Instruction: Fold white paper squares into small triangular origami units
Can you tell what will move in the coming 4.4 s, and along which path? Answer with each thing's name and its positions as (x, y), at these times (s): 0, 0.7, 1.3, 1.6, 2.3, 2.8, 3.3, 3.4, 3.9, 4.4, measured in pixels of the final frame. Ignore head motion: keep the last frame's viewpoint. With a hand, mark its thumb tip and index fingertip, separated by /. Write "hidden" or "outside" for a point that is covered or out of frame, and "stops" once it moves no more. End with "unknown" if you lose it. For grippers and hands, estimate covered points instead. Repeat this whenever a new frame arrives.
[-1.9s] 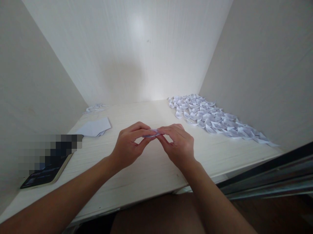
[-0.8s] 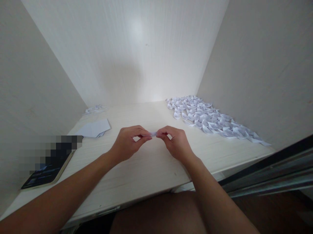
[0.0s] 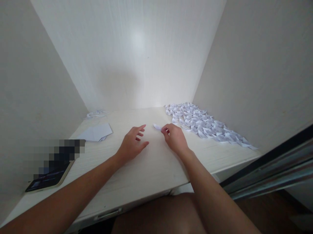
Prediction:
folded white origami unit: (158, 127) (167, 114) hidden hidden hidden hidden hidden hidden hidden hidden
white paper square: hidden hidden hidden hidden (100, 124) (146, 122) (147, 132) (150, 134) (153, 131) (153, 132)
left hand: (147, 141)/(147, 126) (147, 145)/(150, 144) (148, 145)/(149, 147) unknown
right hand: (164, 130)/(162, 131) (167, 114)/(169, 113) (127, 128)/(127, 120) (104, 140)/(90, 125) (107, 125)/(105, 126) (145, 122)/(154, 125) (76, 146)/(78, 133) (60, 153)/(66, 134) (52, 147)/(63, 136) (54, 153)/(65, 138)

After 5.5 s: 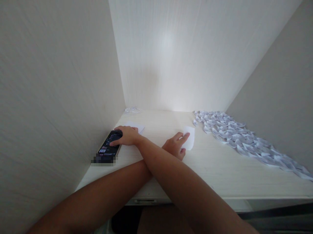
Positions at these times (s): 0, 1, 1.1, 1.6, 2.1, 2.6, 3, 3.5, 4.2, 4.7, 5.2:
white paper square: (189, 138) (188, 137) (187, 136) (188, 136) (189, 136) (189, 136) (189, 136) (187, 136) (177, 135) (188, 130) (185, 132)
stack of white paper squares: (136, 127) (136, 127) (136, 127) (136, 128) (136, 128) (131, 126) (130, 125) (130, 122) (135, 123) stops
left hand: (183, 150)/(190, 134) (183, 149)/(188, 133) (183, 148)/(187, 132) (183, 147)/(188, 132) (183, 147)/(189, 132) (183, 147)/(189, 132) (182, 147)/(188, 131) (182, 147)/(188, 131) (182, 136)/(178, 128) (183, 142)/(181, 134) (185, 140)/(182, 137)
right hand: (108, 145)/(113, 131) (114, 147)/(110, 133) (116, 148)/(110, 133) (118, 125)/(119, 125) (106, 144)/(117, 129) (130, 128)/(134, 124) (130, 131)/(136, 123) (126, 124)/(137, 118) (183, 137)/(176, 129) (190, 126)/(190, 129) (186, 130)/(185, 133)

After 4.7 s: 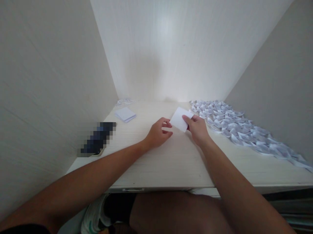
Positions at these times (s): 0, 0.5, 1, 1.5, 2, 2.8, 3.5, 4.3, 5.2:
white paper square: (180, 120) (176, 121) (172, 123) (170, 127) (172, 132) (174, 131) (175, 130) stops
left hand: (174, 132)/(172, 124) (175, 130)/(173, 127) (174, 125)/(169, 116) (174, 129)/(172, 122) (172, 132)/(172, 124) unknown
right hand: (182, 115)/(182, 119) (177, 120)/(177, 122) (176, 123)/(173, 125) (175, 117)/(171, 119) (101, 149)/(92, 147) (167, 114)/(167, 110) (178, 129)/(179, 126) (180, 127)/(180, 121) (182, 125)/(181, 123)

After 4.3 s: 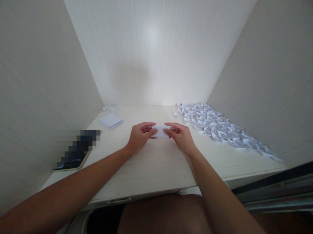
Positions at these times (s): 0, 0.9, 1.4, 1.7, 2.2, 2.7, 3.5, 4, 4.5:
left hand: (159, 130)/(156, 124) (159, 129)/(156, 125) (159, 130)/(156, 126) (159, 129)/(156, 125) (159, 129)/(156, 126) (160, 130)/(156, 126) (160, 132)/(157, 129) (162, 135)/(160, 129) (164, 136)/(160, 134)
right hand: (163, 130)/(164, 125) (165, 128)/(165, 126) (165, 128)/(166, 126) (165, 128)/(166, 126) (166, 128)/(166, 126) (166, 128)/(167, 125) (164, 130)/(164, 132) stops

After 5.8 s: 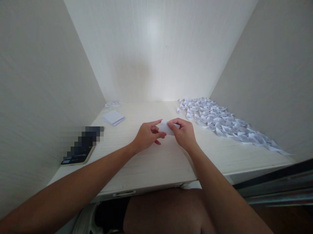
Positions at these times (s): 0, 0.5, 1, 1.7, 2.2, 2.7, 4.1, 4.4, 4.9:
white paper square: (165, 128) (163, 128) (162, 128) (160, 127) (165, 122) (167, 122) (163, 127) (164, 126) (165, 125)
left hand: (167, 133)/(161, 118) (168, 135)/(168, 129) (171, 135)/(168, 131) (172, 135)/(166, 130) (172, 135)/(165, 130) (170, 131)/(164, 135) (157, 120)/(155, 132) (163, 124)/(157, 135) (167, 126)/(157, 139)
right hand: (168, 122)/(167, 125) (167, 123)/(166, 126) (165, 123)/(163, 126) (164, 122)/(163, 125) (169, 117)/(168, 120) (171, 118)/(171, 121) (167, 121)/(166, 123) stops

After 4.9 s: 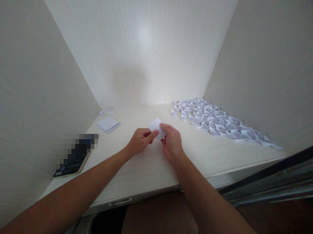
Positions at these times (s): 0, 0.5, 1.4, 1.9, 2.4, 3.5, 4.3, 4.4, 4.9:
white paper square: (157, 128) (156, 127) (154, 130) (159, 133) (164, 147) (165, 143) (162, 138) stops
left hand: (159, 130)/(151, 143) (160, 132)/(153, 142) (159, 133)/(156, 138) (156, 134)/(162, 132) (170, 164)/(167, 140) (161, 148)/(160, 134) (160, 140)/(165, 133) (159, 134)/(161, 134) (156, 145)/(163, 133)
right hand: (160, 124)/(161, 126) (160, 123)/(160, 127) (155, 128)/(156, 131) (165, 132)/(161, 132) (171, 156)/(163, 144) (170, 153)/(169, 147) (165, 141)/(163, 134) (163, 137)/(163, 132) (164, 130)/(164, 123)

